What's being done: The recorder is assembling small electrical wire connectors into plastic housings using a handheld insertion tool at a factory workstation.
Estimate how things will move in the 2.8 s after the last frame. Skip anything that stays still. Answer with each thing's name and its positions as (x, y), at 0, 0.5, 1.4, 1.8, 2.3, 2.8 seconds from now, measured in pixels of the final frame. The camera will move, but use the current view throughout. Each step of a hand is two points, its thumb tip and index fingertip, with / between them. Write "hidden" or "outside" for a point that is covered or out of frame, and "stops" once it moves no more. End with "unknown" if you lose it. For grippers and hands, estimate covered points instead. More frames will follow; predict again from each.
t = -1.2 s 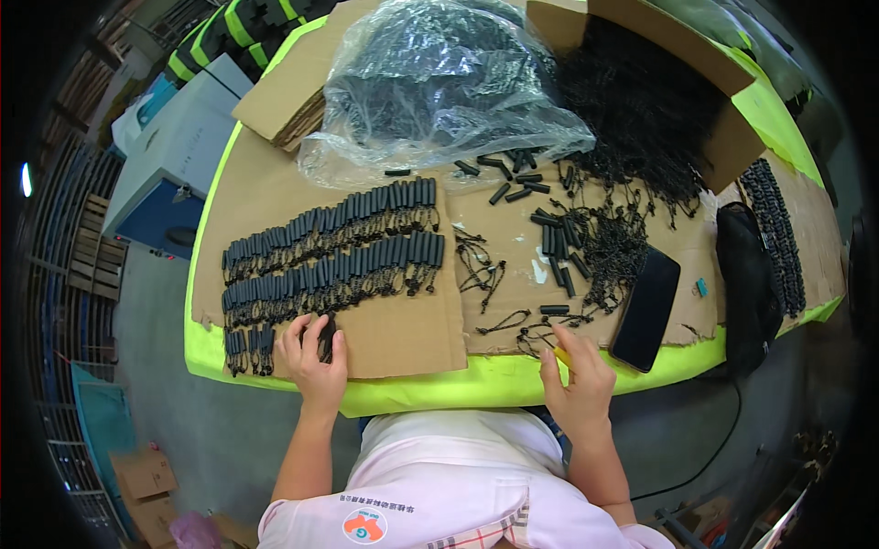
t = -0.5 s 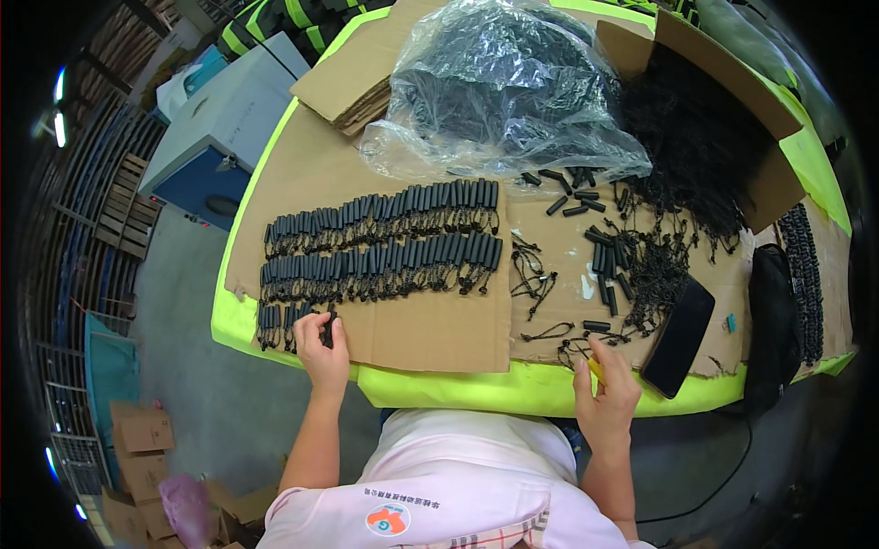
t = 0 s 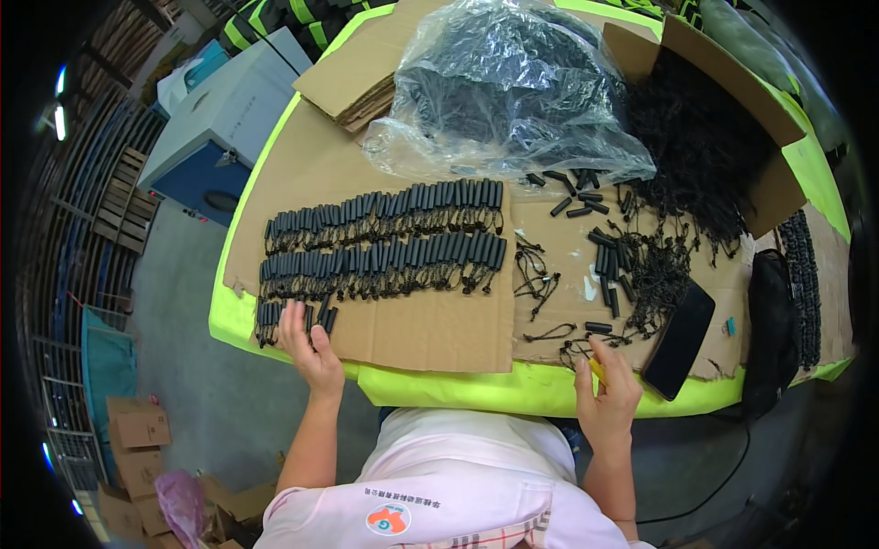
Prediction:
yellow insertion tool: (596, 369) (592, 368) (585, 368) (619, 363) (672, 335) (643, 323)
small bunch of black tubes with cords: (327, 321) (327, 323) (325, 327) (330, 318) (346, 323) (346, 323)
left hand: (317, 327)/(301, 304) (318, 306)/(312, 302) (339, 321)/(307, 284) (336, 306)/(316, 279) (586, 334)/(594, 322) (579, 358)/(603, 333)
right hand: (583, 364)/(595, 341) (579, 365)/(591, 342) (574, 363)/(588, 341) (606, 354)/(619, 338) (663, 324)/(671, 315) (639, 323)/(649, 317)

